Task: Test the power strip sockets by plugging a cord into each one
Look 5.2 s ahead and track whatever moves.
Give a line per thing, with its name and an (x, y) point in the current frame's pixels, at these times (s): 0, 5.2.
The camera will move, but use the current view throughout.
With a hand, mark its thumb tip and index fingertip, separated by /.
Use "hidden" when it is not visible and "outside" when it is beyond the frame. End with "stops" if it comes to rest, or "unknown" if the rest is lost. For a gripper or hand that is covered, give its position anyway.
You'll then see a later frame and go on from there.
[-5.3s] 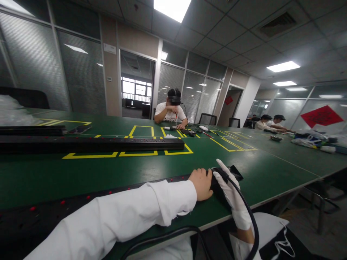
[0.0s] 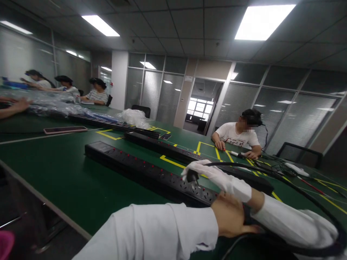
long black power strip: (171, 183) (238, 200)
black power cord with plug: (296, 185) (259, 253)
left hand: (267, 233)/(239, 206) (207, 193)/(198, 175)
right hand: (200, 162)/(193, 169) outside

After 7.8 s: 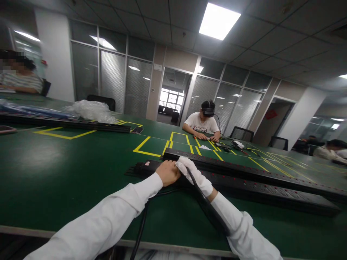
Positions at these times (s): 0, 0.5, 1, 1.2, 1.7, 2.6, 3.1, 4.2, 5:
black power cord with plug: (218, 220) (204, 230) (203, 231) (203, 230) (199, 232) (197, 228) (199, 229) stops
left hand: (180, 171)/(178, 169) (177, 173)/(178, 169) (178, 173)/(179, 170) (179, 172)/(178, 170) (179, 172)/(180, 167) (179, 171)/(179, 168) (179, 180)/(194, 170) (183, 181)/(193, 171) (182, 180)/(196, 171)
right hand: (178, 163)/(178, 168) (177, 170)/(177, 173) (177, 174)/(179, 177) (178, 172)/(178, 173) (178, 171)/(179, 159) (182, 170)/(180, 162) (183, 172)/(181, 162) (186, 173)/(183, 169) (185, 172)/(183, 165)

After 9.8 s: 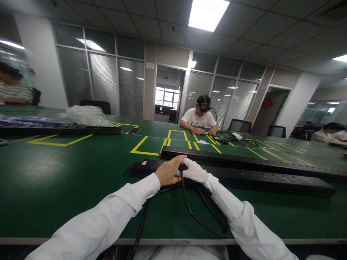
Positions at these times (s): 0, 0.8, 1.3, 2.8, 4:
left hand: (180, 176)/(185, 164) (180, 176)/(189, 162) (180, 176)/(188, 163) (181, 175)/(187, 165) (182, 176)/(178, 160)

